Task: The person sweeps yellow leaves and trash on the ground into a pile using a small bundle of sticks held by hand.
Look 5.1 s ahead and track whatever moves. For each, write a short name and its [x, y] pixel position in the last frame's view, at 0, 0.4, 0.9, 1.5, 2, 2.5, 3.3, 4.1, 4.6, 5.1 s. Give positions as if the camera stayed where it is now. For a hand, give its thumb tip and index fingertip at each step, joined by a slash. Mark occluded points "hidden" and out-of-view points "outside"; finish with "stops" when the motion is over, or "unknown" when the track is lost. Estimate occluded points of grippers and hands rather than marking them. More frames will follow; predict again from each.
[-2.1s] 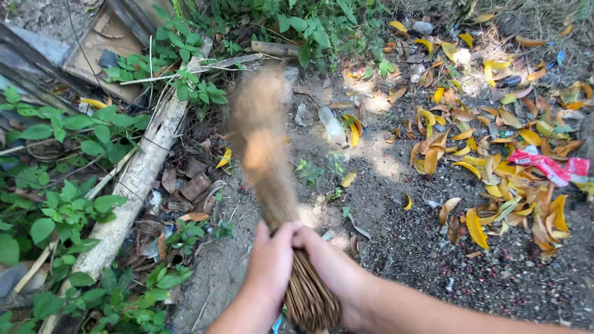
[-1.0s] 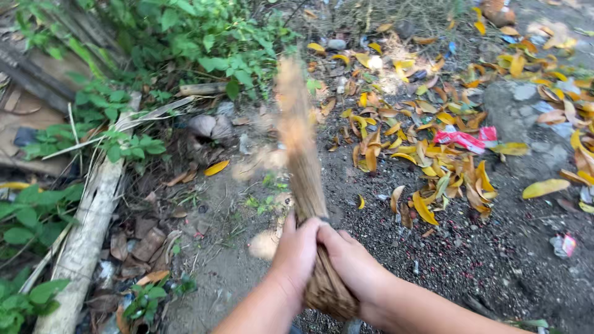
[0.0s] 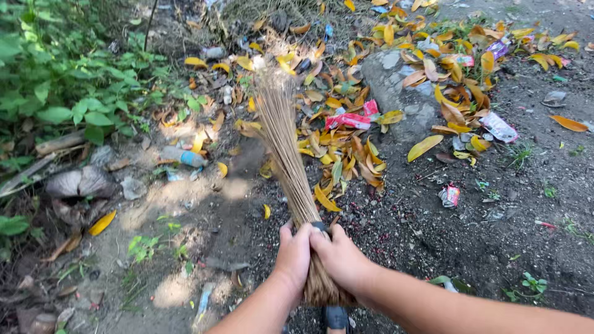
stick broom: [295, 186] [349, 248] [336, 234] [432, 117] [385, 163] [325, 220] [293, 227] [291, 182] [311, 171] [269, 95]
heap of yellow leaves: [334, 148] [334, 148] [334, 148] [364, 107] [286, 85] stops
left hand: [309, 223]/[302, 224] [379, 218]/[362, 241] [378, 248]/[353, 257] [432, 169]/[422, 153] [378, 180]/[380, 197] [309, 234]/[307, 243] [253, 209]/[265, 224] [284, 176]/[280, 200] [300, 205]/[289, 222] [285, 139]/[285, 164]
right hand: [311, 231]/[311, 241] [386, 222]/[397, 256] [395, 259]/[380, 275] [421, 192]/[403, 192] [365, 197]/[352, 204] [278, 179]/[264, 187] [256, 189]/[249, 191] [269, 169]/[251, 172] [260, 181]/[256, 186] [251, 158]/[253, 165]

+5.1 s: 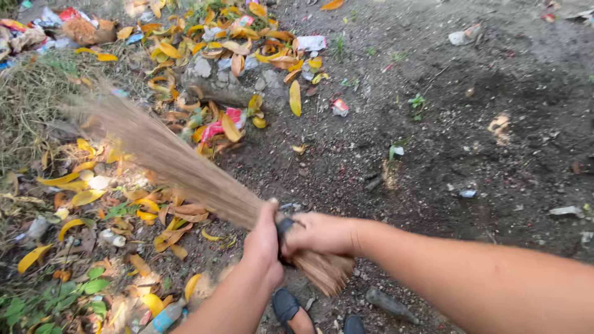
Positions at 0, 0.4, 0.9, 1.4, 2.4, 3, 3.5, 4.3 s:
stick broom: [223, 195] [330, 216] [310, 275] [320, 202] [249, 188] [284, 199] [212, 107] [244, 27]
left hand: [272, 205]/[286, 218] [380, 261]/[372, 270] [316, 281]/[330, 289] [322, 229]/[326, 246] [261, 195]/[272, 203] [282, 211]/[289, 228] [232, 123]/[248, 141] [287, 48]/[302, 62]
right hand: [286, 245]/[285, 247] [367, 307]/[359, 285] [303, 302]/[290, 323] [297, 241]/[297, 252] [243, 214]/[247, 225] [262, 212]/[256, 223] [231, 159]/[234, 164] [290, 65]/[288, 63]

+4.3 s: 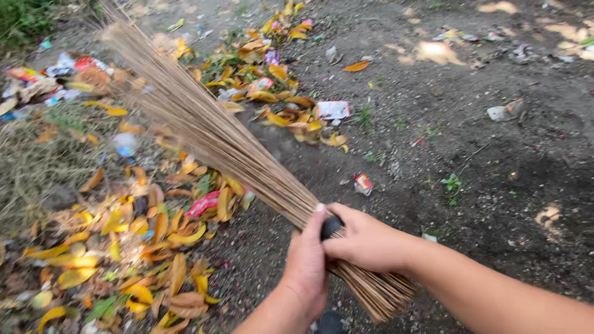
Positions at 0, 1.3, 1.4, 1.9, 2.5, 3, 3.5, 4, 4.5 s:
stick broom: [260, 176] [243, 213] [241, 230] [93, 249] [116, 258] [176, 328] [91, 272] [46, 263] [137, 321]
red and white plastic wrapper: [204, 203] [204, 203] [204, 203] [181, 181] [93, 197] [93, 202] stops
heap of yellow leaves: [144, 237] [144, 237] [144, 237] [90, 248] [43, 264] outside [2, 280] [42, 268] [92, 250]
left hand: [316, 210]/[333, 218] [265, 239]/[286, 248] [279, 264]/[296, 275] [106, 240]/[128, 240] [126, 250]/[146, 249] [201, 324]/outside [119, 285]/[137, 287] [70, 253]/[103, 251] [149, 315]/[173, 306]
right hand: [321, 248]/[316, 222] [265, 272]/[271, 265] [263, 307]/[269, 300] [75, 271]/[81, 289] [100, 270]/[107, 291] outside [138, 313]/[143, 314] [67, 289]/[79, 300] outside

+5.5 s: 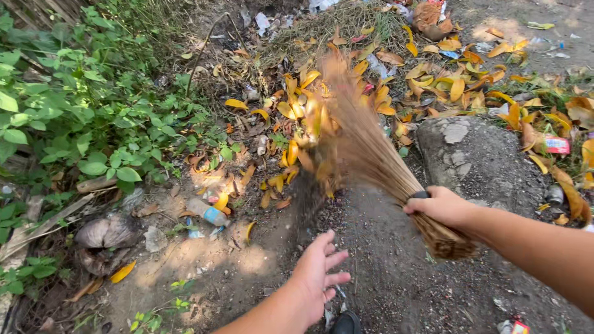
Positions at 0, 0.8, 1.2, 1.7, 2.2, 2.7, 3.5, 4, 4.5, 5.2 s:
stick broom: [390, 172] [393, 175] [388, 196] [252, 254] [229, 165] [176, 203] [199, 160] [137, 266] [201, 177] [215, 172]
clear plastic bottle with blue label: [208, 212] [208, 212] [208, 212] [208, 212] [208, 212] [204, 197] [195, 165] [211, 101] stops
heap of yellow leaves: [311, 116] [317, 106] [317, 106] [317, 106] [294, 107] [309, 98] stops
left hand: [331, 234]/[335, 247] [394, 198]/[408, 215] [374, 220]/[373, 231] [271, 244]/[266, 272] [192, 233]/[207, 247] [198, 205]/[213, 213] [202, 181]/[212, 189] [169, 266]/[169, 277] [219, 172]/[229, 178] [233, 171]/[241, 178]
right hand: [404, 215]/[408, 218] [383, 222]/[378, 229] [408, 191]/[410, 206] [281, 260]/[282, 288] [222, 198]/[226, 209] [173, 205]/[172, 222] [189, 188]/[189, 204] [148, 274]/[144, 293] [219, 170]/[208, 187] [235, 171]/[232, 187]

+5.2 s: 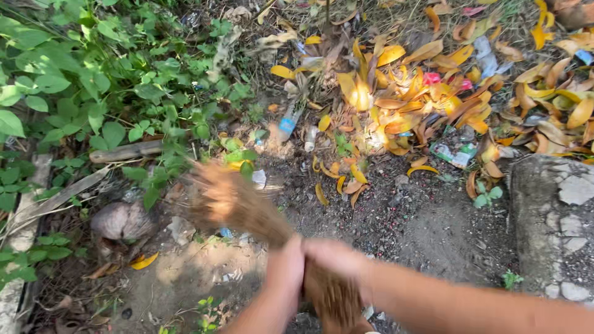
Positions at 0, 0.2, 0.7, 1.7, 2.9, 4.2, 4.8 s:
stick broom: [274, 232] [331, 148] [270, 218] outside outside [81, 321] [298, 291]
left hand: [298, 236]/[303, 237] [339, 158]/[343, 163] [291, 221]/[299, 233] outside outside [101, 303]/[133, 293] [226, 270]/[237, 264]
right hand: [307, 247]/[297, 265] [338, 171]/[326, 188] [291, 230]/[280, 245] outside unknown

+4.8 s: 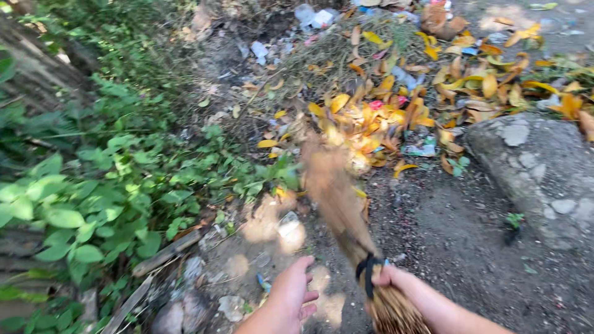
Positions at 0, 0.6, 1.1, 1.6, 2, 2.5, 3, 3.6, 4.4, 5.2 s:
stick broom: [357, 241] [453, 169] [456, 174] [483, 189] [530, 168] [358, 76] [357, 119] [353, 118] [315, 77] [370, 50]
red and white plastic wrapper: [376, 106] [376, 106] [376, 106] [376, 106] [376, 106] [376, 106] [376, 106] [376, 106] [376, 106] [385, 91]
heap of yellow leaves: [362, 125] [361, 122] [382, 113] [406, 102] [406, 102] [374, 80] [359, 88] [359, 88] [359, 88] [376, 71]
left hand: [306, 260]/[308, 264] [424, 205]/[410, 219] [470, 194]/[464, 207] [500, 191]/[501, 206] [549, 209]/[533, 219] [376, 103]/[371, 115] [355, 125]/[358, 138] [363, 116]/[363, 125] [326, 94]/[321, 108] [380, 66]/[378, 83]
right hand: [379, 272]/[374, 300] [459, 214]/[450, 227] [475, 207]/[460, 219] [499, 197]/[487, 206] [533, 210]/[504, 218] [372, 112]/[359, 121] [351, 115]/[338, 120] [344, 109]/[330, 113] [315, 71]/[303, 81] [380, 63]/[368, 77]

